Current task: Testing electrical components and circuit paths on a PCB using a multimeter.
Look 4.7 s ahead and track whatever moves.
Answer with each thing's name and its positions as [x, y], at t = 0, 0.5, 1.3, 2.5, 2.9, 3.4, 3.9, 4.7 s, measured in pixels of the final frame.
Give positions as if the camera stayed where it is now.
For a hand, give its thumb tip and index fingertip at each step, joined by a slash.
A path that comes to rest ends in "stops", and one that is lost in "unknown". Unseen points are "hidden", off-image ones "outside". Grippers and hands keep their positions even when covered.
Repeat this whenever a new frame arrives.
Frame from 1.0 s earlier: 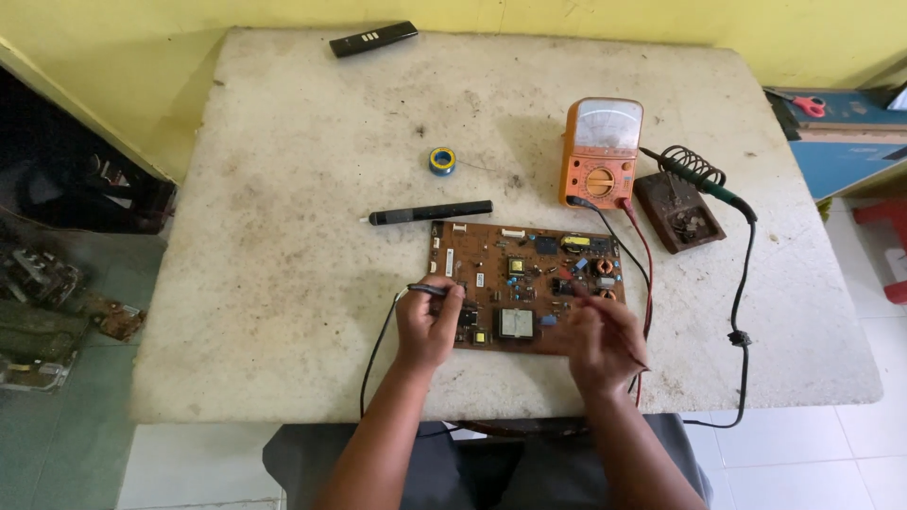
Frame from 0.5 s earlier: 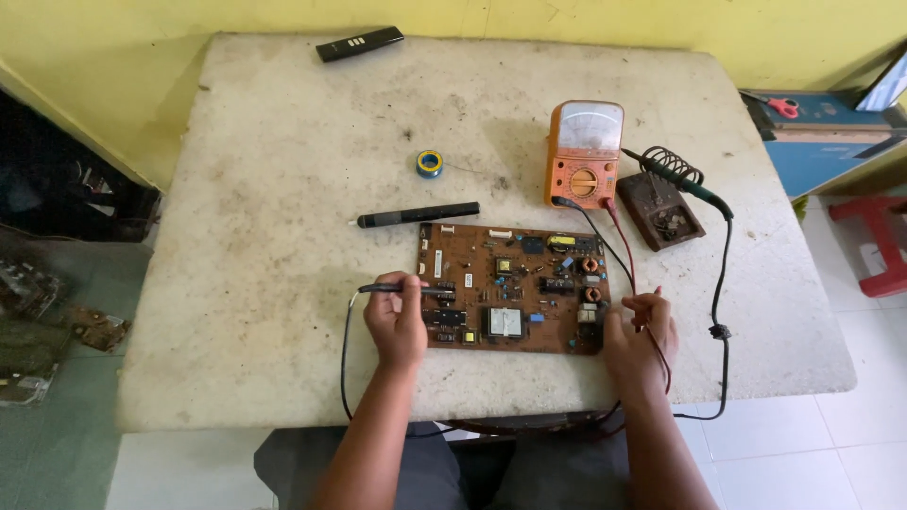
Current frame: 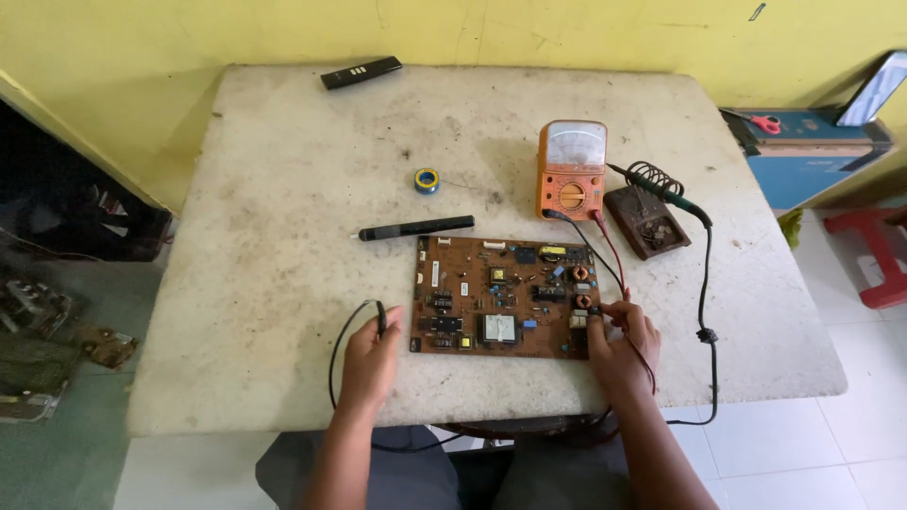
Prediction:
brown circuit board: [506, 297] [506, 300] [498, 333] [509, 360] [511, 361] [511, 360] [528, 368] [508, 348]
black multimeter probe: [381, 319] [371, 313] [387, 360] [412, 425] [406, 416] [409, 402] [427, 416] [379, 418]
red multimeter probe: [625, 302] [626, 299] [614, 300] [605, 409] [603, 410] [589, 413] [598, 425] [602, 388]
left hand: [397, 327]/[400, 308] [403, 309]/[398, 304] [419, 361]/[414, 359] [442, 422]/[437, 412] [436, 408]/[433, 404] [443, 397]/[435, 415] [459, 411]/[459, 425] [412, 399]/[403, 384]
right hand: [596, 320]/[608, 313] [597, 318]/[608, 312] [579, 340]/[592, 317] [569, 432]/[586, 442] [541, 428]/[581, 441] [557, 420]/[578, 442] [568, 435]/[593, 459] [575, 403]/[606, 433]

